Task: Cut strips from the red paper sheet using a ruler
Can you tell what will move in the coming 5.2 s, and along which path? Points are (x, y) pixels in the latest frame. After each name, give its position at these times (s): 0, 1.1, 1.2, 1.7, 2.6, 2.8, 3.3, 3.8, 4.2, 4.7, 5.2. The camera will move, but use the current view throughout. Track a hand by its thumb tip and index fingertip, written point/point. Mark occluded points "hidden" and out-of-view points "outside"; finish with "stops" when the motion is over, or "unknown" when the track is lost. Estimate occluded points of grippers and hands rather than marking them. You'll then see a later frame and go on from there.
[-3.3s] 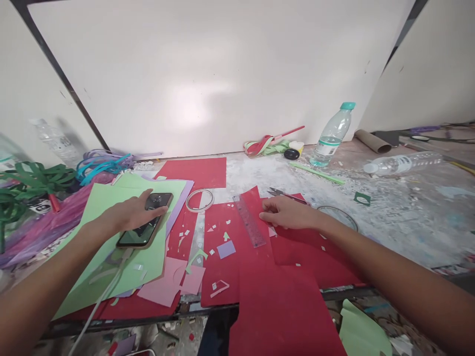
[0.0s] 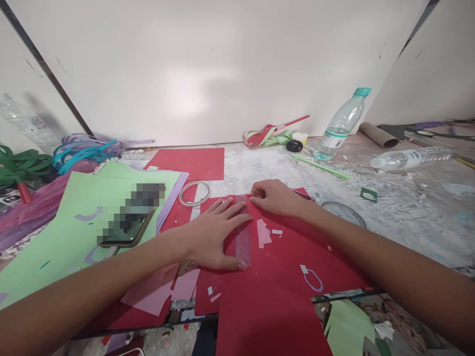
red paper sheet: (263, 307) (289, 311) (290, 312) (291, 312) (290, 312) (290, 313) (290, 315) (290, 313) stops
clear plastic ruler: (243, 237) (251, 246) stops
left hand: (246, 273)/(254, 220) (267, 286)/(249, 215) stops

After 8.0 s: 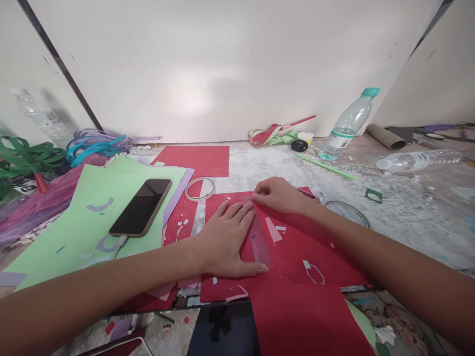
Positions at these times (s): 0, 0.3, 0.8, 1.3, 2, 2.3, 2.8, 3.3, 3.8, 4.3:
red paper sheet: (293, 307) (293, 307) (294, 308) (294, 309) (295, 310) (294, 311) (293, 310) (301, 321) (307, 328) (305, 328)
narrow red paper strip: hidden hidden hidden hidden (253, 202) (257, 205) (262, 214) (255, 222) (265, 238) (272, 266)
left hand: (270, 273)/(257, 211) (270, 273)/(257, 212) (271, 276)/(258, 213) (271, 275)/(259, 213) (271, 274)/(258, 215) (271, 274)/(257, 215) (271, 273)/(256, 218) (273, 275)/(259, 221) (273, 274)/(258, 220) (268, 270)/(257, 216)
right hand: (258, 197)/(258, 203) (258, 199)/(260, 204) (259, 201)/(261, 206) (262, 206)/(264, 210) (262, 211)/(271, 216) (268, 218)/(274, 223) (270, 231)/(277, 237) (270, 229)/(273, 233) (274, 245)/(282, 248) (281, 258)/(291, 268)

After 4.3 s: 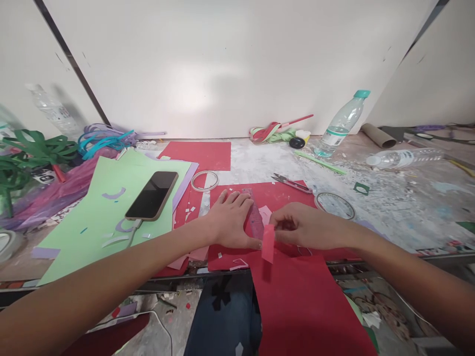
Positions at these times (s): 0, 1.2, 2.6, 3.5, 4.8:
red paper sheet: (293, 288) (294, 243) (257, 232) (267, 231) (265, 230)
clear plastic ruler: (255, 219) (239, 172) (243, 185) (251, 202) (251, 201)
narrow red paper strip: (268, 242) (248, 210) (254, 196) (245, 177) (240, 200)
left hand: (265, 246)/(256, 204) (236, 192)/(243, 195) (242, 203)/(250, 207) (266, 222)/(253, 185) (264, 216)/(257, 186)
right hand: (276, 235)/(284, 243) (264, 199)/(266, 203) (262, 185)/(267, 198) (256, 179)/(262, 187) (261, 193)/(262, 198)

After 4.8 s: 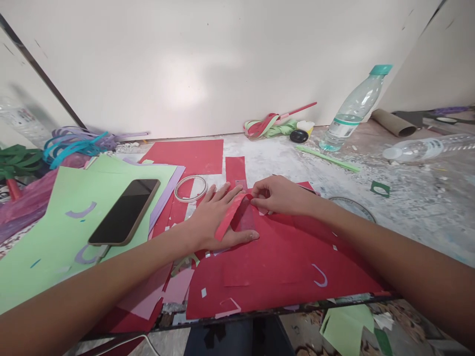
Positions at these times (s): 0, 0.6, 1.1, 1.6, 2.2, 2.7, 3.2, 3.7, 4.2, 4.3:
red paper sheet: (263, 252) (265, 254) (266, 254) (266, 253) (266, 253) (266, 253) (270, 252) (275, 249) stops
clear plastic ruler: (245, 215) (245, 211) (238, 215) (242, 215) (238, 219) (243, 220) (243, 223) (260, 221) stops
narrow red paper strip: (232, 213) (241, 228) (244, 226) (253, 229) (254, 226) (261, 218) (252, 218) (254, 216) (254, 215) (265, 219)
left hand: (261, 237)/(252, 194) (260, 237)/(250, 194) (257, 235)/(248, 194) (255, 235)/(247, 192) (244, 242)/(252, 198) (251, 243)/(244, 215) (245, 225)/(242, 224) (249, 226)/(245, 227) (254, 224)/(245, 231) (254, 224)/(246, 229)
right hand: (257, 203)/(259, 209) (257, 207)/(261, 213) (259, 209)/(267, 216) (260, 212)/(270, 219) (258, 211)/(261, 216) (258, 208)/(260, 215) (258, 205)/(262, 212) (260, 204)/(263, 213) (260, 208)/(261, 214) (261, 210)/(258, 215)

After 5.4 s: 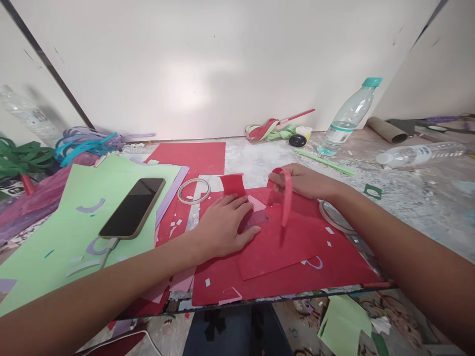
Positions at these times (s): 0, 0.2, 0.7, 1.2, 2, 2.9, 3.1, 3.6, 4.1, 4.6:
clear plastic ruler: (255, 219) (254, 222) (239, 232) stops
narrow red paper strip: (287, 195) (280, 158) (263, 174) (266, 175) (270, 155) (267, 155) (267, 155) (262, 146) (255, 154) (263, 147)
pink-handled thread snips: (290, 183) (290, 183) (290, 183) (290, 183) (290, 183) (290, 183) (289, 181) (287, 169) (269, 149) (272, 150)
left hand: (259, 228)/(254, 211) (261, 237)/(255, 213) (254, 213)/(255, 206) (260, 175)/(265, 166) (256, 156)/(259, 161) (257, 161)/(256, 164) (254, 160)/(253, 164) (253, 160)/(257, 160) (247, 153)/(254, 152) (243, 216)/(250, 216)
right hand: (269, 183)/(284, 193) (273, 179)/(290, 184) (273, 179)/(281, 187) (277, 173)/(277, 180) (306, 168)/(307, 167) (309, 163)/(310, 166) (294, 190)/(295, 189) (292, 176)/(292, 178) (271, 154)/(274, 156) (257, 239)/(269, 234)

